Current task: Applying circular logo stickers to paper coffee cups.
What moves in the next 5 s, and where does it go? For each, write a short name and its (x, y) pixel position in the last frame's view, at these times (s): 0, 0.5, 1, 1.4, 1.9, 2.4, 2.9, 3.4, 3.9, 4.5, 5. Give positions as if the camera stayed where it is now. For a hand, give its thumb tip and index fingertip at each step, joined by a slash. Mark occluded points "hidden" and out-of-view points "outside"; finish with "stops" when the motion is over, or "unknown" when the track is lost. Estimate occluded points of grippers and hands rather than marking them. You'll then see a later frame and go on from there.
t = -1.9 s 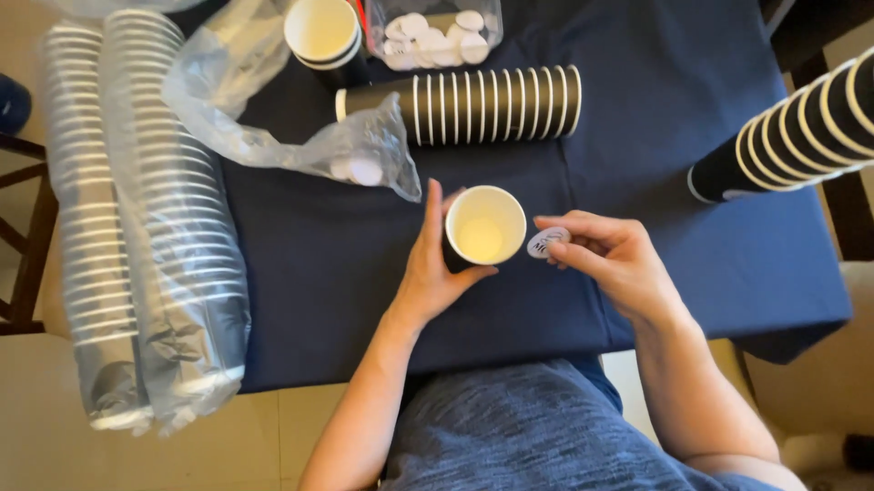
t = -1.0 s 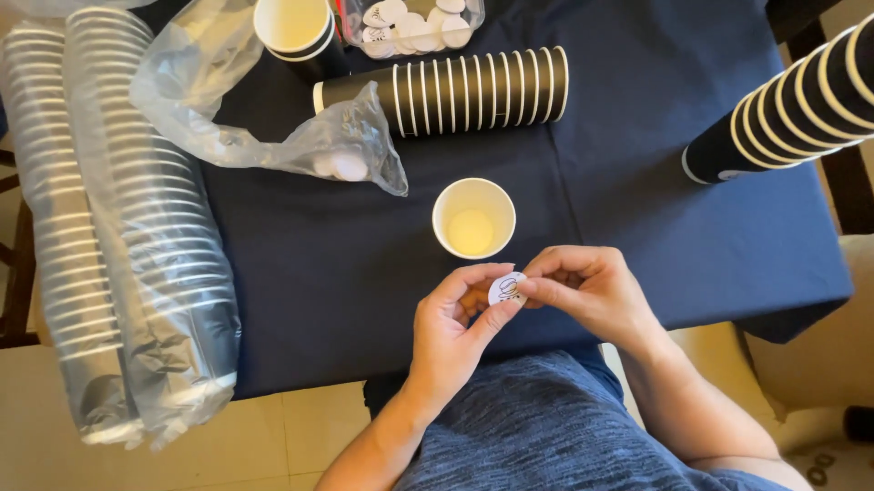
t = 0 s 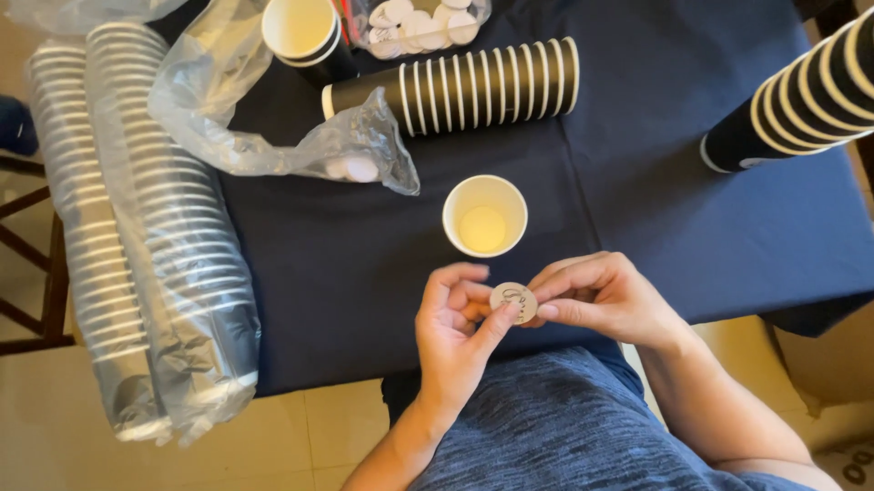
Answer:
round white logo sticker: (513, 303) (512, 303) (513, 311) (519, 324) (519, 326) (516, 323) (519, 324) stops
left hand: (515, 306)/(488, 274) (523, 310)/(513, 278) (524, 312)/(514, 275) (534, 326)/(528, 302) (537, 329)/(530, 312) (532, 326)/(526, 311) (535, 332)/(525, 317) stops
right hand: (540, 313)/(524, 307) (534, 311)/(526, 310) (536, 317)/(526, 317) (537, 331)/(529, 330) (536, 336)/(530, 333) (534, 334)/(528, 331) (548, 337)/(533, 332) (548, 337)/(537, 334) stops

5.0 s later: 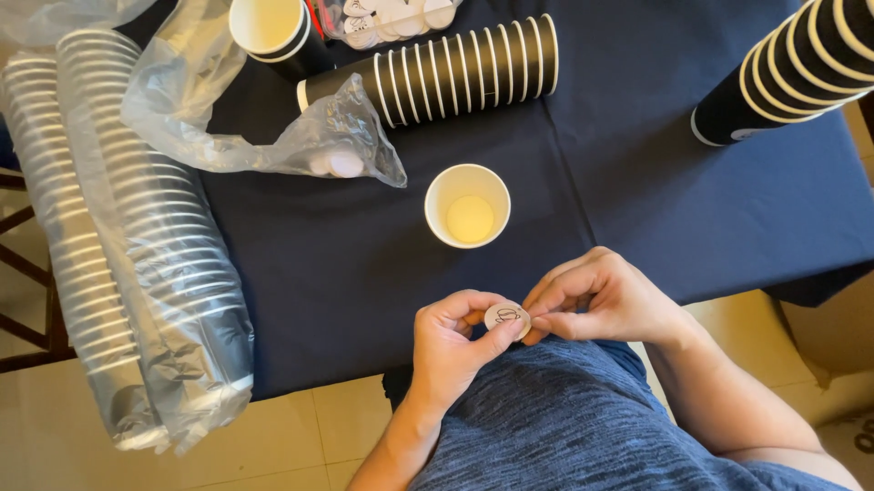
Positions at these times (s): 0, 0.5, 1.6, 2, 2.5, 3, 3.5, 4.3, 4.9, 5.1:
round white logo sticker: (507, 321) (509, 316) (513, 320) (518, 325) (533, 338) hidden hidden (440, 297) (472, 278) (483, 286)
left hand: (523, 324)/(515, 310) (526, 320)/(517, 301) (531, 324)/(523, 301) (535, 331)/(531, 306) (533, 331)/(549, 312) (536, 337)/(546, 326) (518, 329)/(517, 328) (375, 310)/(432, 304) (372, 274)/(463, 279) (388, 279)/(473, 281)
right hand: (533, 326)/(525, 329) (530, 320)/(527, 325) (534, 325)/(535, 330) (544, 333)/(538, 332) (548, 336)/(539, 334) (549, 333)/(540, 333) (526, 320)/(527, 323) (389, 121)/(403, 119) (471, 261)/(486, 252) (484, 286)/(501, 283)

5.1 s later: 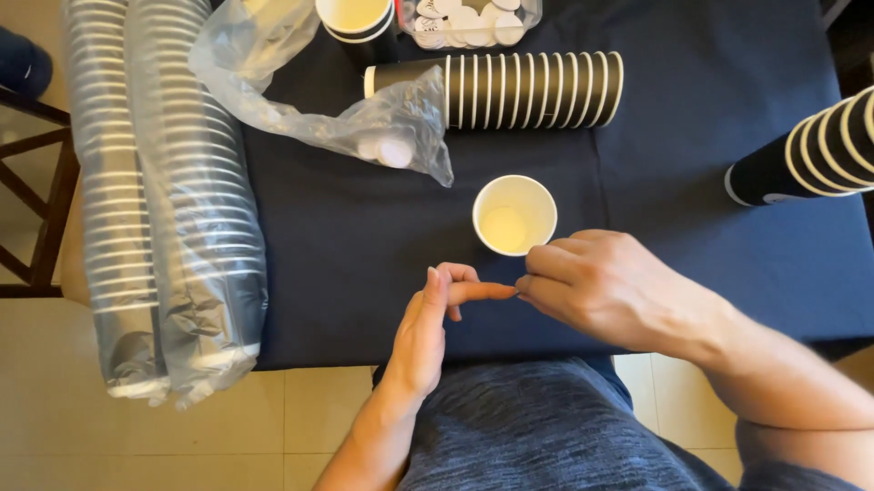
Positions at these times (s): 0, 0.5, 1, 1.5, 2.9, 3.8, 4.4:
black paper cup: (513, 217) (513, 217) (493, 202) (500, 209) (549, 223) (569, 292) (524, 230)
round white logo sticker: (520, 292) (568, 241) (553, 231) (571, 227) (601, 43) (694, 91) (553, 257)
left hand: (429, 268)/(506, 287) (514, 288)/(446, 166) (497, 208)/(490, 170) (532, 240)/(477, 175) (562, 282)/(525, 196) (541, 290)/(568, 291) (538, 268)/(491, 182)
right hand: (524, 292)/(538, 293) (585, 244)/(594, 243) (575, 239)/(578, 243) (589, 248)/(593, 224) (575, 255)/(594, 74) (648, 252)/(682, 123) (576, 261)/(582, 258)

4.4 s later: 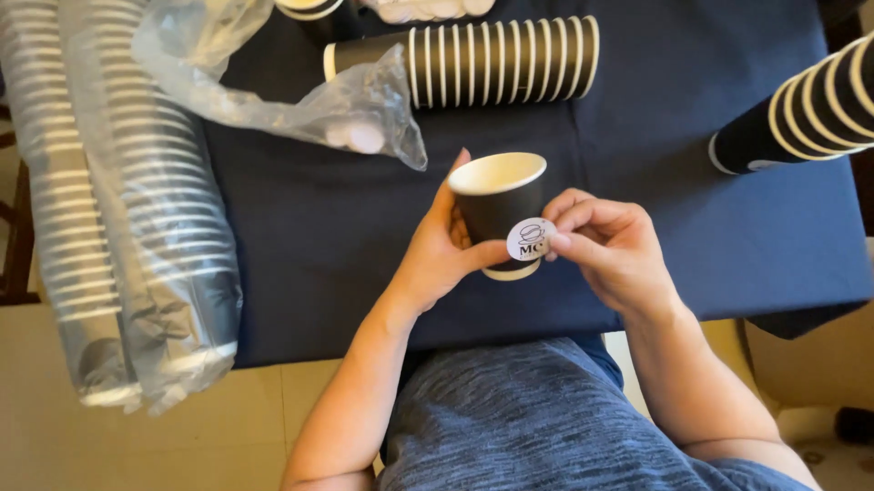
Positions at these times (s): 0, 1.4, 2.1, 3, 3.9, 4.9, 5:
black paper cup: (501, 211) (498, 206) (498, 204) (513, 213) (529, 226) stops
round white logo sticker: (531, 239) (511, 225) (510, 222) (523, 232) (536, 246) stops
left hand: (516, 250)/(466, 162) (487, 208)/(463, 150) (506, 218)/(462, 148) (513, 218)/(480, 157) (507, 215)/(499, 167) stops
right hand: (554, 242)/(561, 238) (526, 227)/(530, 228) (525, 223)/(529, 225) (530, 216)/(569, 136) (532, 235)/(535, 179) (517, 240)/(535, 184) (516, 247)/(537, 182)

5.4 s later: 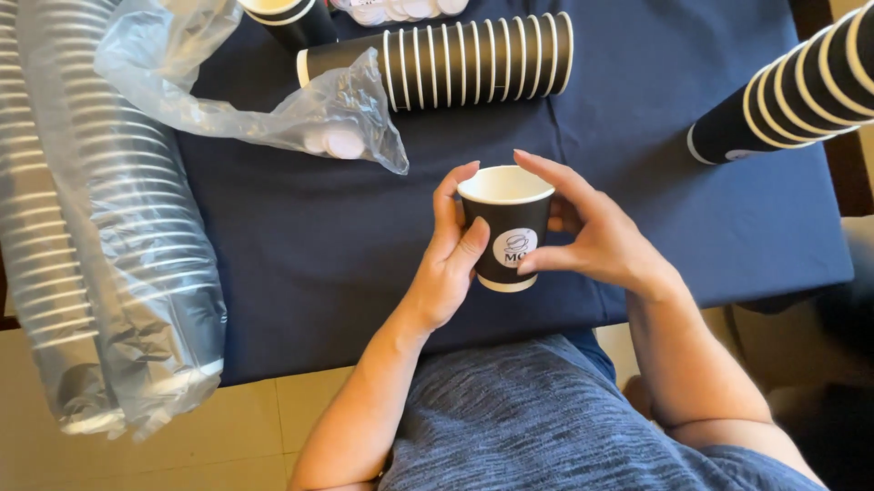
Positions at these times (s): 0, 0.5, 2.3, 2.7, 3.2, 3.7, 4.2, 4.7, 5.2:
black paper cup: (507, 224) (533, 227) hidden hidden hidden hidden hidden hidden hidden
round white logo sticker: (515, 247) (538, 266) hidden hidden hidden hidden hidden hidden hidden
stack of nested black paper cups: (438, 64) (438, 64) (438, 64) (444, 53) (445, 59) (435, 21) stops
clear plastic bag with sticker backings: (246, 123) (246, 123) (246, 123) (246, 123) (199, 167) (198, 152) (266, 120) stops
black paper cup: (273, 5) (273, 5) (273, 5) (273, 5) (273, 5) (273, 5) outside (421, 34) (473, 106)
black paper cup: (295, 31) (295, 31) (295, 31) (295, 31) (295, 31) (295, 31) outside (416, 79) (455, 141)
left hand: (483, 220)/(475, 165) (496, 255)/(460, 171) (462, 237)/(475, 221) (447, 148)/(456, 123) (379, 142)/(326, 94) (384, 115)/(335, 51) (372, 15)/outside (445, 126)/(382, 26) (466, 189)/(428, 102)
right hand: (514, 268)/(522, 150) (529, 278)/(555, 151) (569, 129)/(575, 38) (421, 113)/(392, 19) (418, 118)/(386, 23) (327, 39)/outside outside (447, 50)/(446, 57) (492, 119)/(489, 125)

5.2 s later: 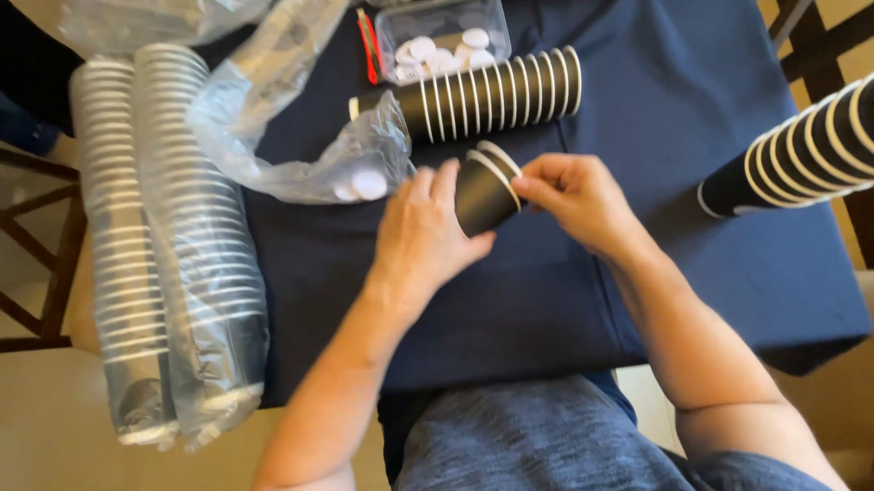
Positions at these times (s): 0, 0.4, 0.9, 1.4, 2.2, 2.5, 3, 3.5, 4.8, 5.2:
black paper cup: (496, 173) (512, 193) (497, 205) (488, 225) (477, 238) stops
black paper cup: (478, 199) (485, 215) (297, 101) (335, 133) (345, 128) stops
round white logo sticker: hidden hidden hidden hidden hidden hidden hidden (468, 47) (516, 301) (516, 305)
left hand: (488, 242)/(456, 167) (492, 259)/(462, 196) (333, 142)/(255, 57) (334, 169)/(344, 102) (382, 254)/(389, 239) (387, 260)/(388, 244) (391, 257)/(400, 246) (391, 257)/(405, 250) (523, 302)/(515, 275) (525, 307)/(514, 277)
right hand: (512, 182)/(508, 187) (532, 180)/(531, 186) (519, 223)/(518, 223) (506, 265)/(506, 247) (458, 66)/(456, 66) (452, 69)/(443, 65) (464, 79)/(459, 58) (478, 38)/(457, 18) (541, 295)/(531, 281) (527, 304)/(528, 292)

